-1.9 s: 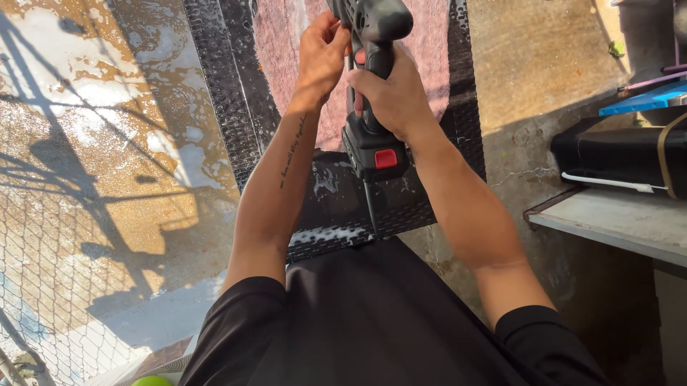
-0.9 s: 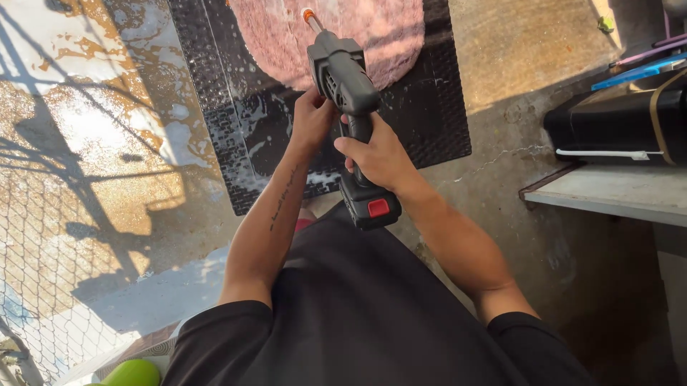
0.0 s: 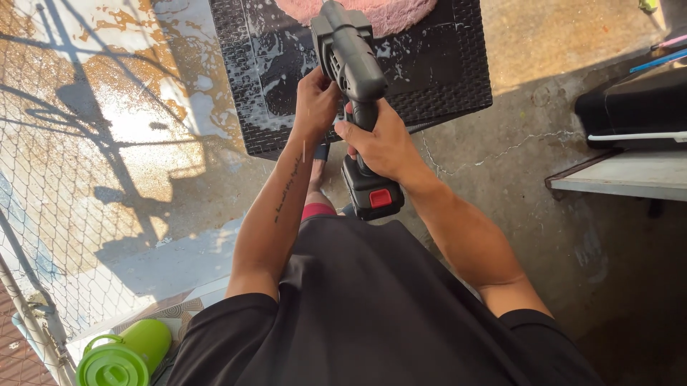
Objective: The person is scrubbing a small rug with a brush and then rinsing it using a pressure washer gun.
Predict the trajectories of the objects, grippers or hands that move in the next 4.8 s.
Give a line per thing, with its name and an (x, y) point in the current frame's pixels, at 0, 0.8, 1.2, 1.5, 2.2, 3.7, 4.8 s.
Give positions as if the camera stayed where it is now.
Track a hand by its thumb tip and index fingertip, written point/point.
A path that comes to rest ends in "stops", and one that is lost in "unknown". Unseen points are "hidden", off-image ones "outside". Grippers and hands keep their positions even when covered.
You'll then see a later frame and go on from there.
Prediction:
black cordless pressure washer gun: (363, 92) outside outside outside (361, 64) (342, 45) outside
left hand: (341, 77)/(344, 82) outside outside outside (335, 55)/(339, 60) (311, 33)/(314, 43) outside
right hand: (339, 127)/(350, 111) (310, 18)/(324, 8) outside outside (341, 98)/(347, 77) (313, 85)/(323, 67) (302, 11)/outside

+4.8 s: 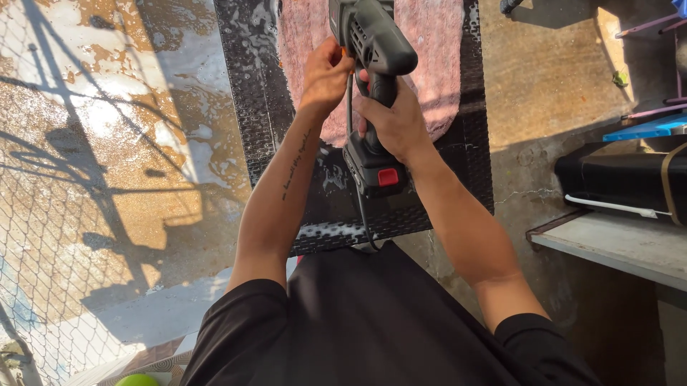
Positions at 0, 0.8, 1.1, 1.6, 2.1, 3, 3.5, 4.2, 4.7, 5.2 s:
black cordless pressure washer gun: (385, 66) (422, 210) (428, 217) (431, 183) (427, 115) (422, 16) (427, 90) (430, 231) (429, 226) (427, 167)
left hand: (349, 55)/(352, 53) (396, 193)/(399, 192) (399, 197)/(402, 197) (401, 162)/(401, 164) (393, 98)/(391, 104) (388, 9)/(388, 10) (392, 80)/(390, 80) (399, 210)/(396, 212) (397, 201)/(394, 203) (394, 150)/(395, 146)
right hand: (357, 103)/(363, 79) (411, 256)/(414, 232) (417, 259)/(419, 243) (416, 223)/(419, 210) (406, 146)/(412, 140) (395, 35)/(401, 33) (404, 125)/(410, 107) (418, 282)/(419, 256) (417, 275)/(421, 254) (411, 215)/(416, 199)

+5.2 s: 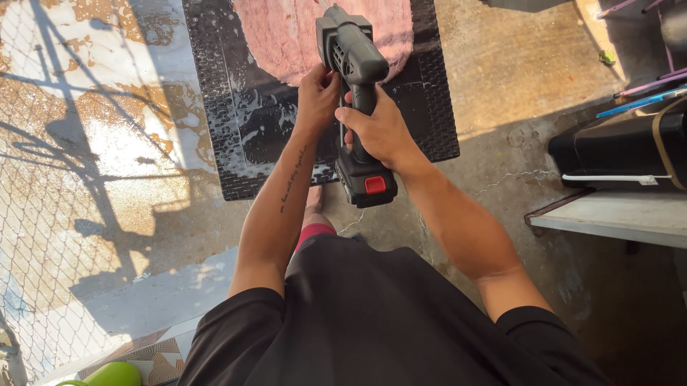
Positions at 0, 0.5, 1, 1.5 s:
black cordless pressure washer gun: (364, 77) (347, 14) outside (365, 61)
left hand: (338, 72)/(340, 71) (327, 18)/(331, 22) outside (326, 47)/(341, 55)
right hand: (340, 112)/(348, 100) (321, 47)/(332, 35) (315, 0)/outside (340, 83)/(346, 68)

